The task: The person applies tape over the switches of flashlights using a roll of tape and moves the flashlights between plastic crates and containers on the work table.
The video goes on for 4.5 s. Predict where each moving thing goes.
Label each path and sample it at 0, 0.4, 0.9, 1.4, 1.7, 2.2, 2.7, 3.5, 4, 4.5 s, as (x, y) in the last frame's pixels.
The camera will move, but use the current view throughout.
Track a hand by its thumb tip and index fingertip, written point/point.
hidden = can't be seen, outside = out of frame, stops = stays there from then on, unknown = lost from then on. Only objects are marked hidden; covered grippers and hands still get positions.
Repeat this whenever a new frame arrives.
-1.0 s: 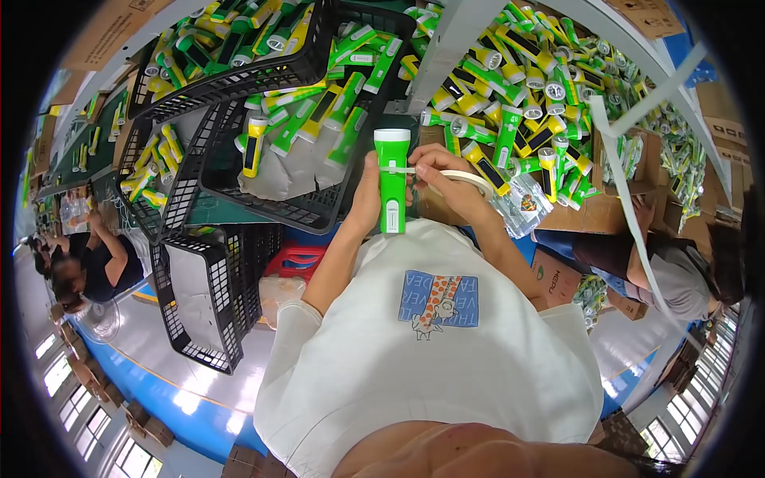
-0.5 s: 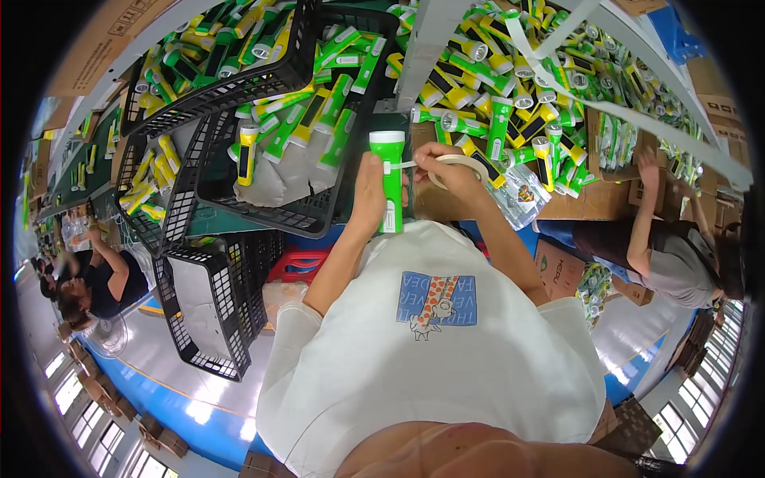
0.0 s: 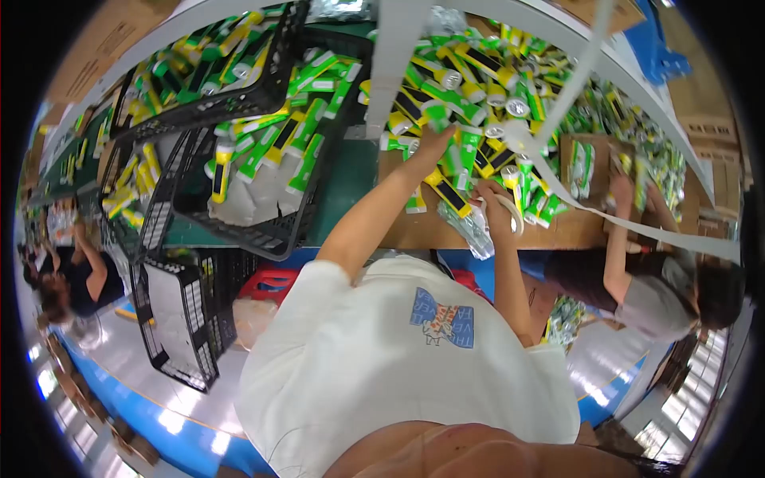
roll of white tape: (508, 214) (459, 216) (350, 198) (421, 200) (526, 222) (479, 227) (359, 195) (406, 196) (566, 221) (483, 213)
green flashlight: (306, 164) (311, 156) (296, 171) (355, 179) (453, 135) (458, 94) stops
green flashlight: (306, 127) (306, 127) (306, 127) (306, 127) (306, 127) (306, 127) (270, 165) (342, 183) (499, 115) (424, 98)
left hand: (451, 133)/(443, 126) (307, 172)/(293, 164) (275, 187)/(301, 179) (353, 191)/(363, 189) (451, 142)/(455, 146) (319, 136)/(316, 129) (288, 170)/(292, 167) (350, 195)/(353, 190) (503, 119)/(508, 125) (314, 138)/(308, 129)
right hand: (483, 186)/(478, 189) (430, 191)/(431, 189) (310, 194)/(312, 192) (377, 191)/(378, 195) (501, 186)/(495, 190) (454, 196)/(455, 195) (320, 184)/(322, 183) (362, 197)/(364, 202) (548, 179)/(544, 187) (452, 185)/(450, 182)

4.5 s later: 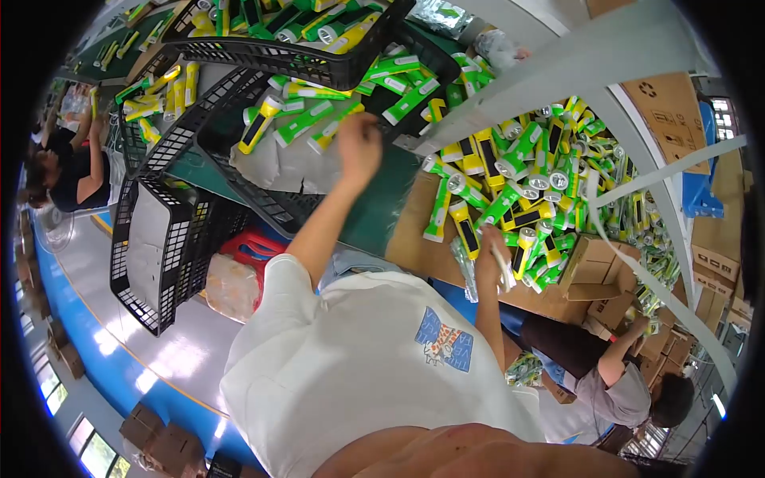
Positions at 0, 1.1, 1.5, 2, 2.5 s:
roll of white tape: (502, 265) (401, 231) (405, 234) (407, 233) (414, 229)
green and yellow flashlight: (333, 129) (360, 173) stops
left hand: (376, 133)/(374, 123) (347, 188)/(359, 173) (357, 196)/(361, 173) stops
right hand: (485, 231)/(483, 227) (363, 202)/(367, 201) (368, 205)/(372, 205) (369, 204)/(373, 204) (375, 201)/(387, 211)

